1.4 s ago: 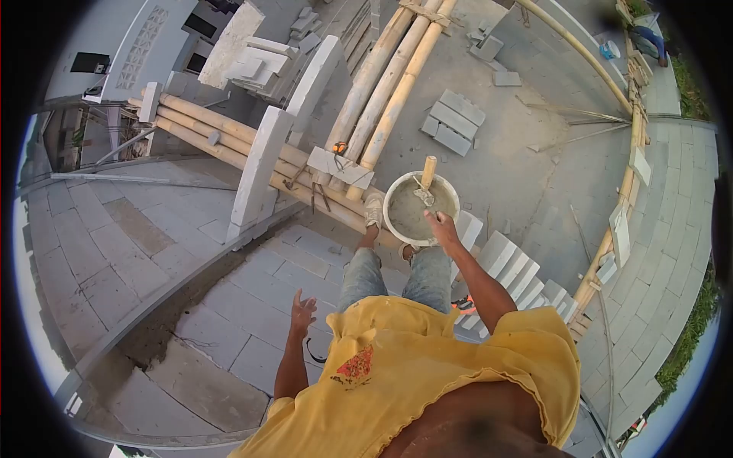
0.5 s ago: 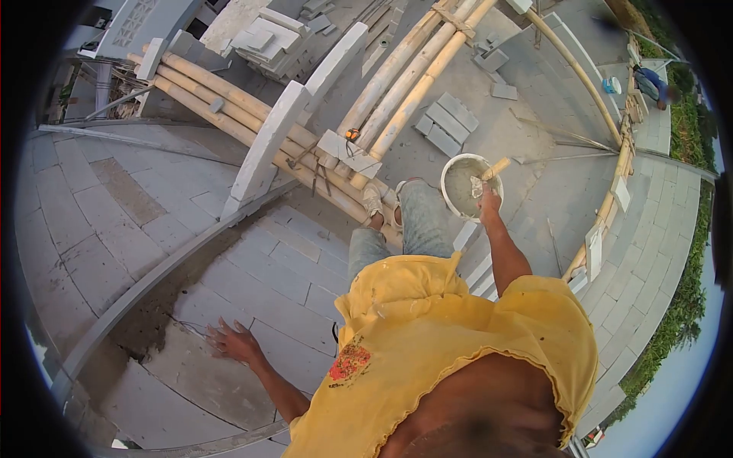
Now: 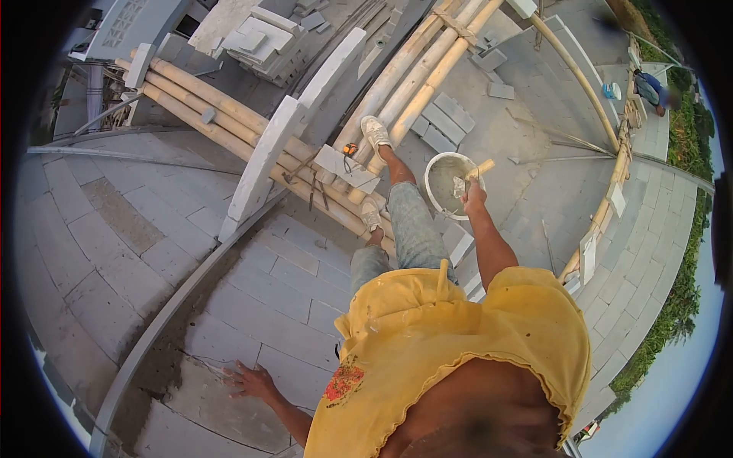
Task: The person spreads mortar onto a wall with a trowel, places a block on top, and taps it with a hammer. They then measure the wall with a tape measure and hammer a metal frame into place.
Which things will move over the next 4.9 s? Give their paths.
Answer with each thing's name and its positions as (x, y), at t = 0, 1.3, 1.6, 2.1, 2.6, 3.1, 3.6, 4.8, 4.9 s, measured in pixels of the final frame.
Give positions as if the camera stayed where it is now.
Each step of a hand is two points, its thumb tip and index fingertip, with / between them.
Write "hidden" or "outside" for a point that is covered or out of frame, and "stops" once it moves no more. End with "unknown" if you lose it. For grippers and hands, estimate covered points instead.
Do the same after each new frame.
white mortar bucket: (454, 185) (418, 74) stops
wooden-handled trowel: (465, 182) (423, 62) (423, 64) (423, 64) (423, 64) (427, 70) (432, 74) (343, 54) (342, 57)
left hand: (257, 368)/(236, 362) (267, 163)/(254, 151) (274, 120)/(260, 108) (279, 141)/(267, 121) stops
right hand: (471, 175)/(469, 182) (408, 78)/(407, 69) (418, 136)/(417, 123) (450, 121)/(451, 105) (441, 63)/(436, 50) (442, 56)/(442, 54) (448, 89)/(449, 81) (343, 59)/(338, 64) (342, 66)/(337, 70)

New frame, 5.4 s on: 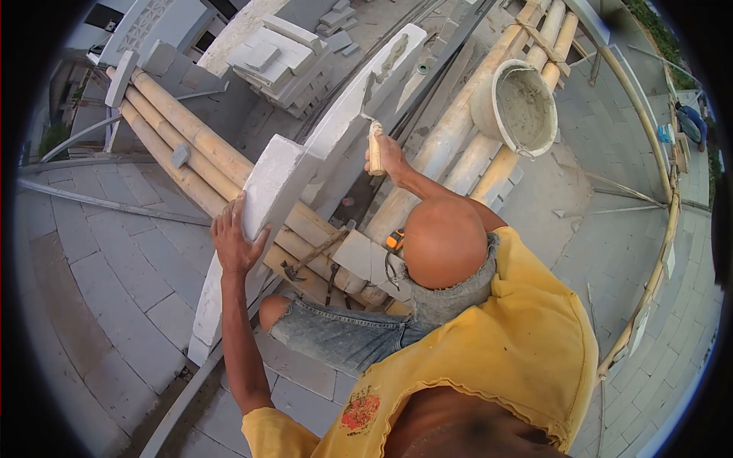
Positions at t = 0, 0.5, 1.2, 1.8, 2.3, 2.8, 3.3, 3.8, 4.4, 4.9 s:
wooden-handled trowel: (368, 109) (360, 110) (351, 103) (358, 129) (342, 123) (377, 89) (366, 171) (346, 119) (354, 78) (532, 101)
right hand: (379, 130)/(367, 139) (396, 140)/(394, 122) (395, 89)/(368, 90) (382, 167)/(381, 143) (380, 134)/(368, 125) (385, 110)/(395, 108) (383, 179)/(388, 187) (396, 132)/(372, 122) (373, 89)/(364, 81) (540, 142)/(546, 134)

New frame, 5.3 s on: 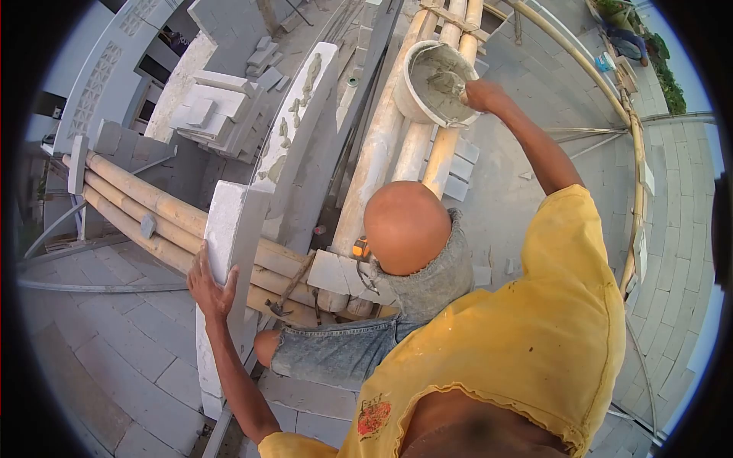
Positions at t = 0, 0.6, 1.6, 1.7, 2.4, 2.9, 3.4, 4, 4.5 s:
wooden-handled trowel: (452, 86) (456, 114) (288, 195) (300, 199) (280, 209) (269, 196) (312, 178) (318, 181) (296, 205)
right hand: (466, 99)/(476, 98) (476, 121)/(468, 131) (315, 228)/(313, 209) (328, 235)/(324, 215) (311, 251)/(302, 228) (293, 236)/(291, 213) (344, 211)/(334, 191) (345, 225)/(339, 203) (316, 245)/(309, 227)

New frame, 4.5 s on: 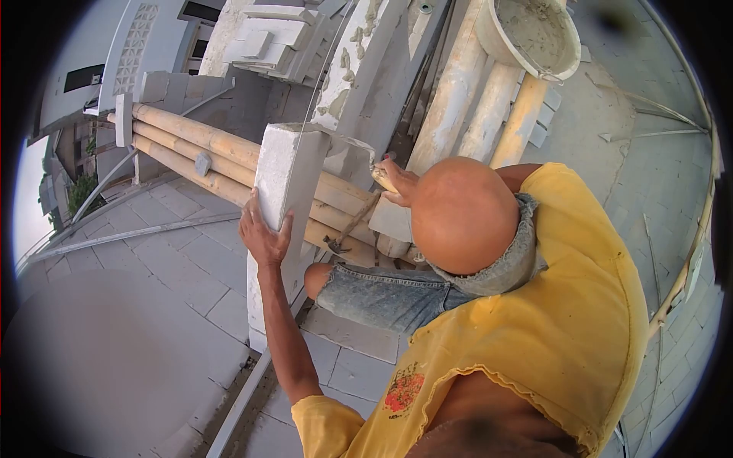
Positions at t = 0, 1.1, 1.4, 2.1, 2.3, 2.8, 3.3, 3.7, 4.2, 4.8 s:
wooden-handled trowel: (359, 147) (535, 34) (568, 31) (563, 55) (549, 76) (376, 77) (375, 86) outside outside (408, 26)
right hand: (378, 190)/(372, 170) (552, 49)/(557, 46) (588, 51)/(590, 49) (594, 84)/(587, 70) (581, 118)/(573, 101) (413, 106)/(401, 89) (415, 116)/(405, 99) (423, 6)/(432, 1) (421, 7)/outside (418, 37)/(427, 36)

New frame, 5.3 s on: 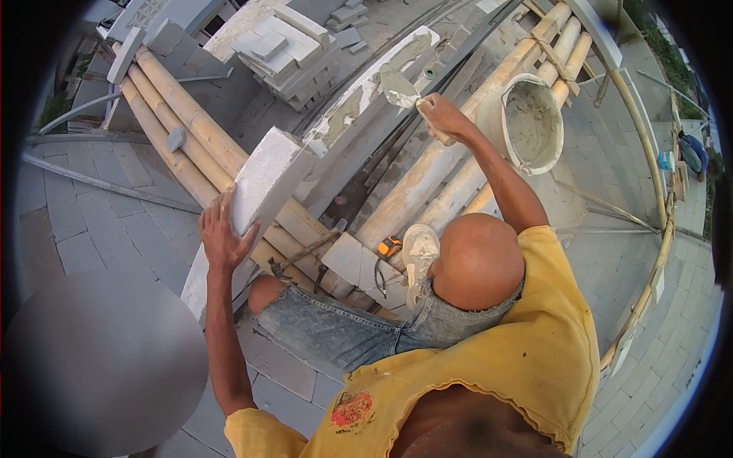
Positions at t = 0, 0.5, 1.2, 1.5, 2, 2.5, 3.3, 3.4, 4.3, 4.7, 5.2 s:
wooden-handled trowel: (407, 97) (390, 128) (395, 112) (392, 117) (407, 141) (347, 140) (335, 143) (333, 131) (335, 147) (405, 168) (565, 143)
right hand: (419, 104)/(423, 108) (413, 150)/(415, 144) (411, 130)/(420, 120) (404, 135)/(410, 134) (416, 179)/(425, 165) (373, 175)/(372, 155) (367, 166)/(366, 153) (366, 160)/(365, 151) (347, 164)/(353, 176) (415, 200)/(418, 202) (588, 166)/(594, 158)

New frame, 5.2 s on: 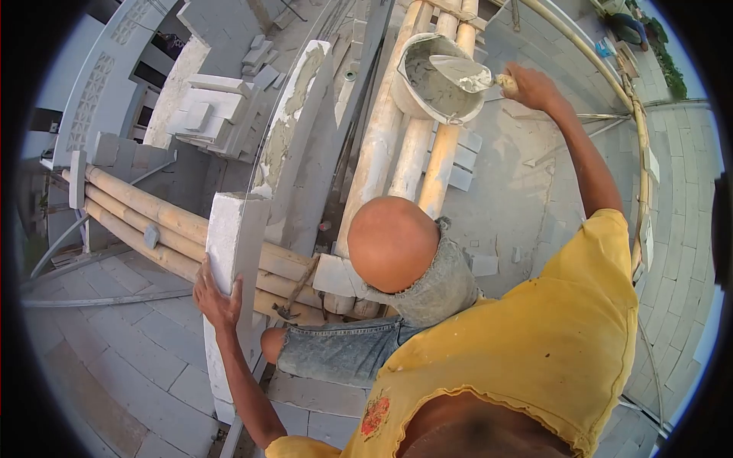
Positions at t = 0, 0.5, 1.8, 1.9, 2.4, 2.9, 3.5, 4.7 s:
wooden-handled trowel: (475, 78) (438, 91) (314, 184) (297, 179) (313, 109) (311, 97) (321, 99) (348, 98)
right hand: (508, 87)/(511, 77) (459, 87)/(478, 98) (351, 191)/(345, 178) (332, 188)/(324, 175) (339, 119)/(335, 111) (326, 119)/(333, 106) (334, 107)/(340, 103) (358, 117)/(366, 110)

